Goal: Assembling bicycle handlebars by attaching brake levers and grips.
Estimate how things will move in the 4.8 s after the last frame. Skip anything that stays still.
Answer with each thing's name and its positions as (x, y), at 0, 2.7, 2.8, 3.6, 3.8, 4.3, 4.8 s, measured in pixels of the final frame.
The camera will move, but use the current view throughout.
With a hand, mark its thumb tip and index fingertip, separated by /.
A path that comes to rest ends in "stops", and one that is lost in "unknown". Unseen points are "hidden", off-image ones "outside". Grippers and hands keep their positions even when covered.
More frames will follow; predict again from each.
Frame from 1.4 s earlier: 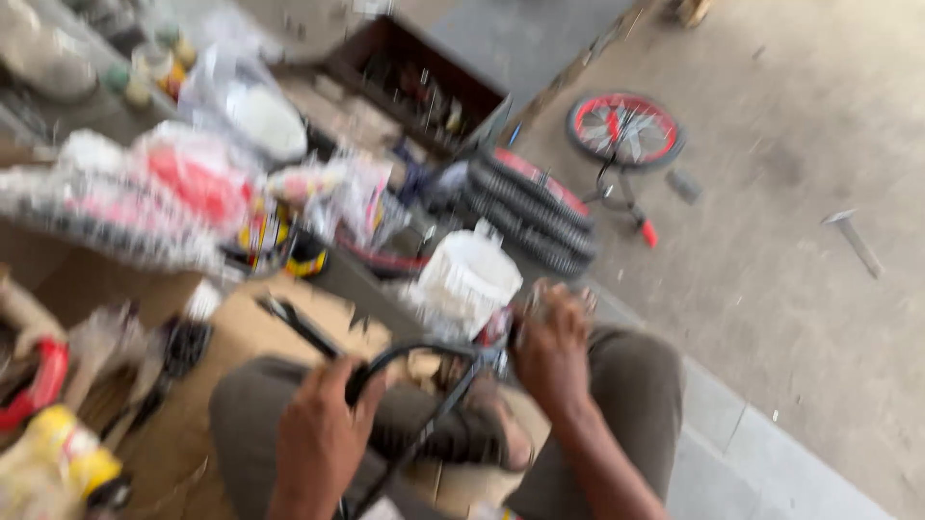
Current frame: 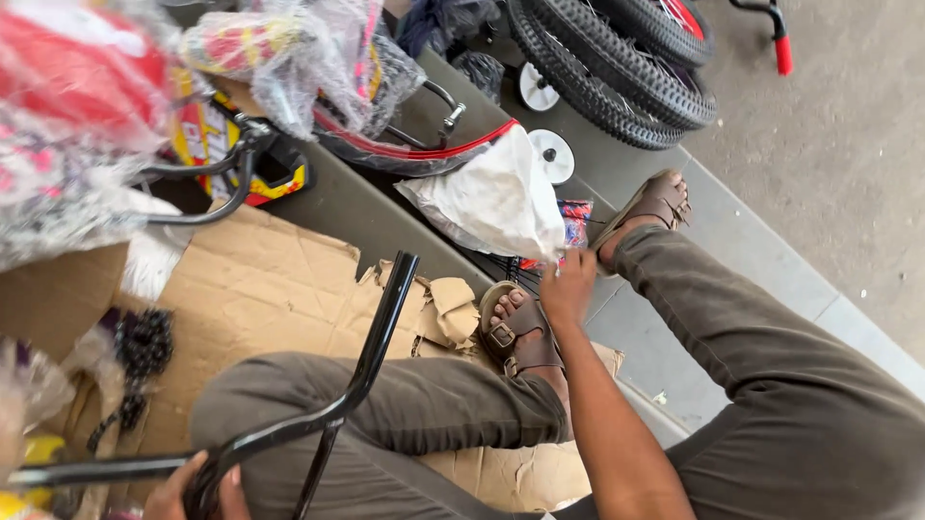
black bicycle handlebar: (311, 423) outside stops
small clear plastic parts bag: hidden (631, 479) (563, 516) (492, 484) (447, 484) outside (463, 488)
right hand: (547, 260)/(558, 242) (704, 462)/(703, 405) (597, 480)/(577, 441) (535, 475)/(539, 449) outside/(514, 506) (550, 484)/(531, 467) outside

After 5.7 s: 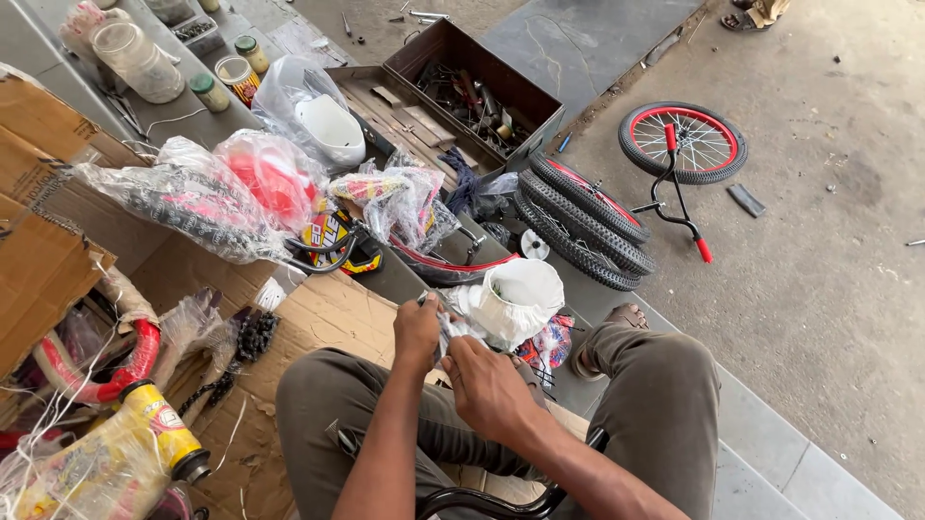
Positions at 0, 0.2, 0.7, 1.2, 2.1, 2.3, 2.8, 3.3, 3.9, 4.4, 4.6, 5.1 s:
small clear plastic parts bag: (451, 326) (452, 327) (448, 375) (444, 421) (428, 395) (436, 402) (432, 405) (432, 415) (431, 428) (410, 428) (404, 404) (420, 383)
left hand: (433, 293)/(441, 310) (432, 285)/(442, 306) (461, 303)/(469, 319) (351, 291)/(371, 306) (382, 334)/(405, 346) (388, 331)/(411, 350) (362, 330)/(387, 347) (429, 362)/(430, 372) (408, 368)/(407, 376) (375, 343)/(366, 368) (359, 342)/(366, 346) (391, 348)/(397, 347)
right hand: (445, 360)/(457, 363) (459, 360)/(468, 364) (484, 365)/(489, 316) (468, 416)/(470, 389) (436, 390)/(441, 356) (432, 393)/(438, 367) (480, 343)/(468, 355) (415, 466)/(406, 425) (435, 399)/(428, 423) (413, 484)/(406, 441) (407, 467)/(401, 418) (413, 433)/(427, 402)

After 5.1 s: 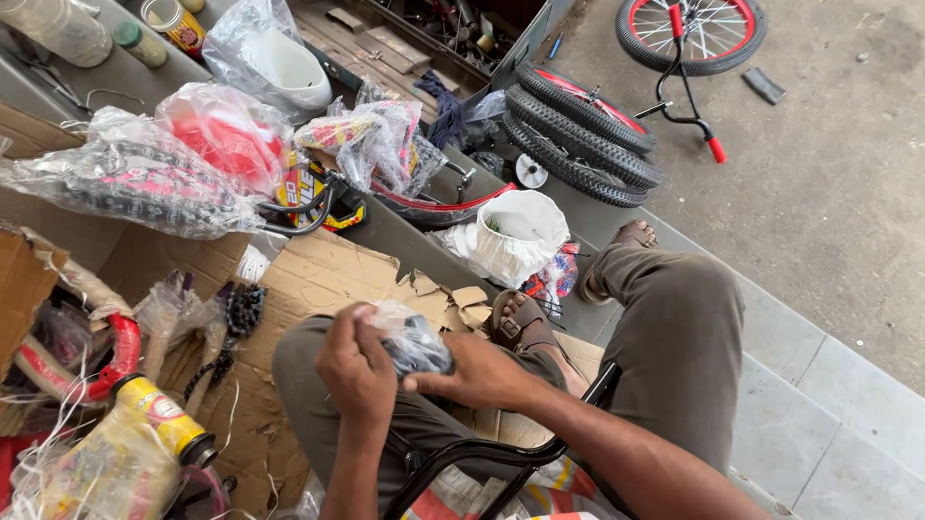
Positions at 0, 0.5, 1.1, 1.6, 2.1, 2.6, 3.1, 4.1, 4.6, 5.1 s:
small clear plastic parts bag: (408, 342) (397, 366) (414, 317) (394, 343) (361, 353) (325, 370) (381, 378) (370, 342) (416, 329) (451, 332)
black brake lever: hidden hidden hidden hidden hidden (439, 344) (478, 291) hidden hidden hidden
left hand: (370, 312)/(377, 310) (301, 309)/(332, 318) (331, 323)/(362, 330) (354, 309)/(397, 305) (294, 276)/(307, 275) (296, 280)/(295, 280) (401, 301)/(381, 304) (351, 284)/(364, 279) (398, 305)/(415, 301) (441, 322)/(464, 319)
right hand: (407, 392)/(422, 358) (425, 359)/(400, 364) (420, 363)/(410, 347) (425, 372)/(419, 372) (419, 395)/(437, 380) (451, 356)/(465, 364) (484, 300)/(491, 304) (403, 297)/(399, 271) (409, 321)/(402, 308) (451, 335)/(445, 311)

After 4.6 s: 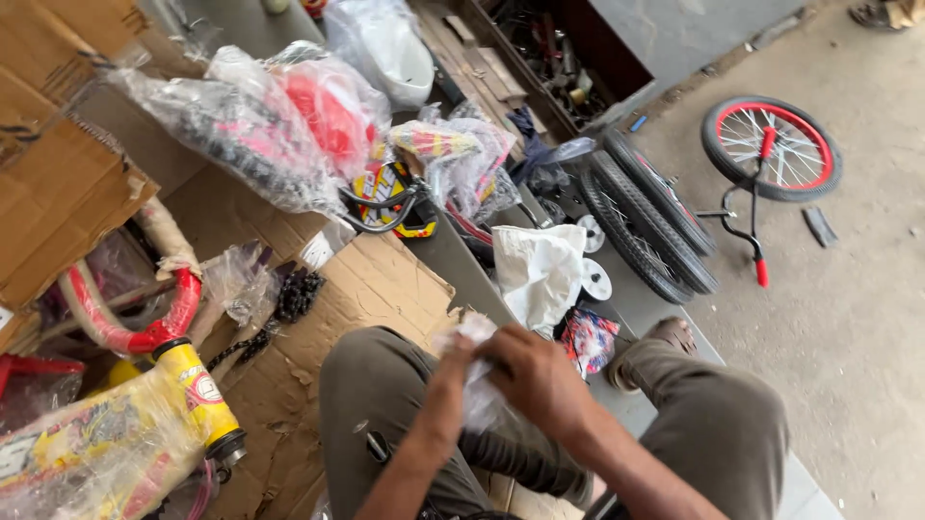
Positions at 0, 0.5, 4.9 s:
black bicycle handlebar: (462, 516) (462, 516) (514, 434)
small clear plastic parts bag: (477, 376) (517, 393) hidden
left hand: (460, 341)/(470, 337) (508, 379)/(525, 379) (489, 471)/(479, 457)
right hand: (485, 372)/(481, 355) (522, 400)/(521, 372) (534, 397)/(537, 391)

